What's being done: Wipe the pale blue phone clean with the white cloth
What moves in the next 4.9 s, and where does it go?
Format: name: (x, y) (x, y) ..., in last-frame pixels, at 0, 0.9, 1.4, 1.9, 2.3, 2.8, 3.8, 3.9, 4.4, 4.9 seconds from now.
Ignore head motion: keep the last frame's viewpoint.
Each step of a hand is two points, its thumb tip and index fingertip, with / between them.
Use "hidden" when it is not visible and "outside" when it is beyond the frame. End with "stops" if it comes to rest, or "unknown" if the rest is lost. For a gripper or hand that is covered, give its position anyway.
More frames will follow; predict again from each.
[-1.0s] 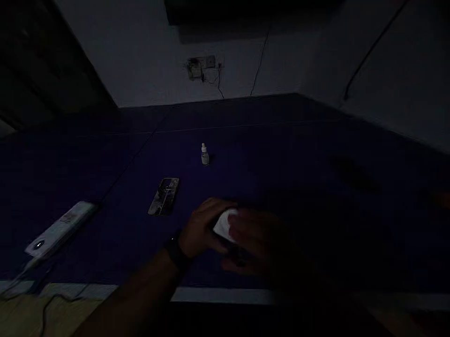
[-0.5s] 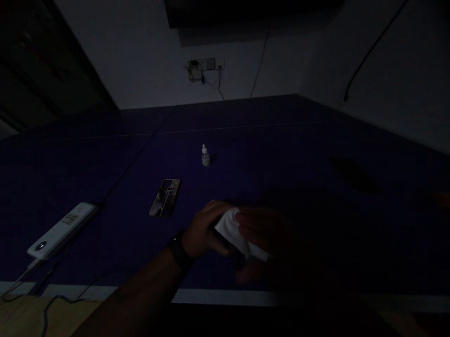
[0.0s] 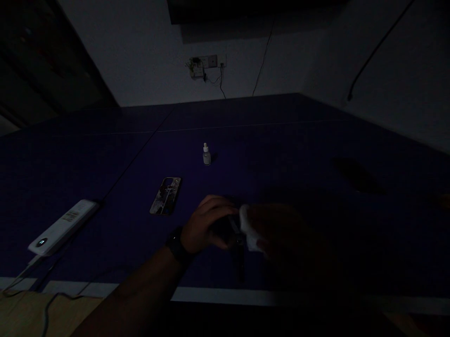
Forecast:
pale blue phone: (237, 243) (242, 246) (242, 258) (230, 248) (236, 221) (235, 210) (228, 211) stops
white cloth: (249, 230) (234, 265) (229, 229) (262, 268) (261, 261) (263, 215) (265, 207) (266, 196) (254, 208) (242, 205)
left hand: (239, 247)/(238, 212) (235, 247)/(246, 224) (239, 250)/(243, 218) (244, 245)/(235, 210) (225, 216)/(236, 213) (217, 228)/(225, 196) (222, 227)/(219, 202) (222, 228)/(219, 202) (214, 227)/(213, 201) (212, 229)/(211, 202)
right hand: (262, 234)/(240, 223) (251, 263)/(235, 265) (250, 247)/(232, 244) (257, 275)/(241, 263) (240, 237)/(239, 242) (246, 227)/(239, 202) (250, 199)/(252, 199) (255, 186)/(258, 193) (253, 215)/(243, 205) (254, 211)/(240, 207)

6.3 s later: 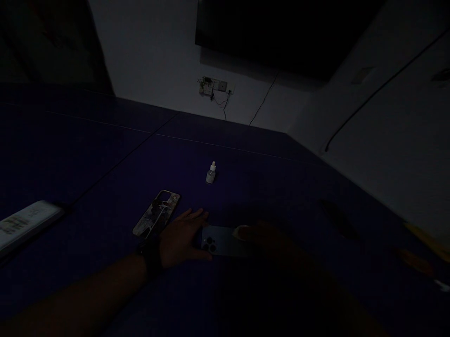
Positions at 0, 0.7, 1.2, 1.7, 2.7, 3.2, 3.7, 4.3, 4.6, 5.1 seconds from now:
pale blue phone: (226, 242) (215, 243) (220, 241) (224, 239) (222, 242) stops
white cloth: (240, 232) (208, 231) (223, 234) (220, 247) (228, 236) (225, 233) (227, 227) (233, 252) (234, 235) (240, 251)
right hand: (254, 242)/(235, 235) (221, 243)/(206, 235) (232, 247)/(224, 243) (222, 254)/(219, 252) (232, 239)/(225, 236) (229, 238)/(225, 239) (230, 233)/(227, 233) (235, 254)/(229, 252) (235, 240)/(234, 241) (239, 253)/(239, 254)

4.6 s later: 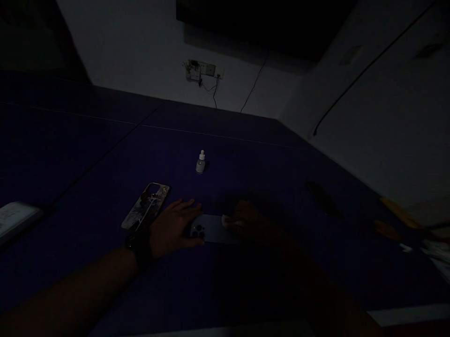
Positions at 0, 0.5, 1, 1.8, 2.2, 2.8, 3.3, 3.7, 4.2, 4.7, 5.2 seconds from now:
white cloth: (226, 221) (231, 235) (233, 218) (210, 221) (223, 218) (198, 218) (200, 218) (235, 216) (231, 214) (223, 222) (234, 215)
right hand: (226, 225)/(225, 226) (230, 237)/(230, 238) (232, 223)/(234, 225) (215, 223)/(209, 225) (224, 222)/(220, 223) (201, 221)/(197, 224) (202, 222)/(200, 224) (237, 218)/(232, 220) (228, 215)/(224, 218) (228, 224)/(226, 226) (231, 218)/(230, 223)

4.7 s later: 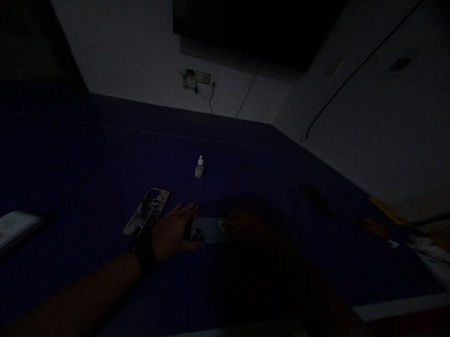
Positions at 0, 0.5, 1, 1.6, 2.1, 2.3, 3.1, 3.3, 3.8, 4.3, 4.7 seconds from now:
pale blue phone: (214, 230) (216, 230) (213, 230) (214, 230) (212, 232) (210, 232) (208, 233) (201, 232) (208, 231) (216, 231) (216, 231)
white cloth: (222, 226) (233, 218) (223, 221) (222, 216) (214, 225) (209, 221) (203, 225) (197, 221) (208, 222) (233, 220) (233, 219)
right hand: (227, 227)/(225, 229) (230, 221)/(229, 226) (227, 224)/(223, 226) (222, 220)/(220, 223) (217, 227)/(215, 228) (215, 224)/(212, 226) (208, 226)/(202, 228) (202, 227)/(195, 226) (211, 224)/(206, 228) (232, 223)/(229, 226) (232, 222)/(228, 225)

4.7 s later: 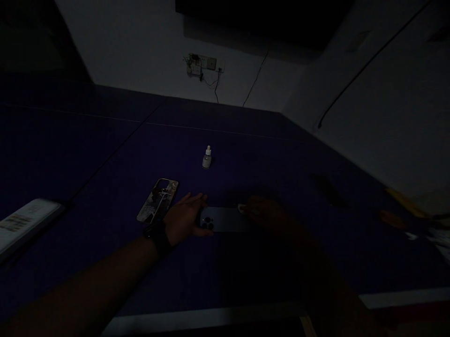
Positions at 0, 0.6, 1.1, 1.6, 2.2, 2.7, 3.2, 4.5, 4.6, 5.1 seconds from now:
white cloth: (241, 208) (246, 215) (241, 217) (236, 226) (231, 220) (234, 222) (217, 220) (216, 220) (218, 225) (231, 222)
right hand: (241, 211)/(235, 214) (247, 218)/(242, 221) (243, 222)/(238, 225) (240, 229)/(235, 231) (236, 224)/(232, 227) (231, 225)/(227, 226) (224, 224)/(220, 226) (224, 225)/(220, 225) (224, 228)/(220, 228) (234, 226)/(228, 224)

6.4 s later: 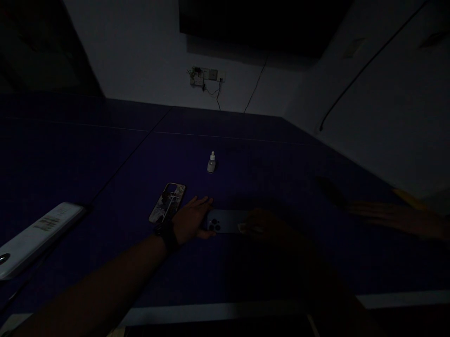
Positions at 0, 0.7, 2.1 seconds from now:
pale blue phone: (229, 222) (230, 222) (219, 219)
white cloth: (242, 227) (249, 225) (217, 225)
right hand: (243, 231)/(241, 231) (250, 229)/(249, 232) (222, 229)/(215, 231)

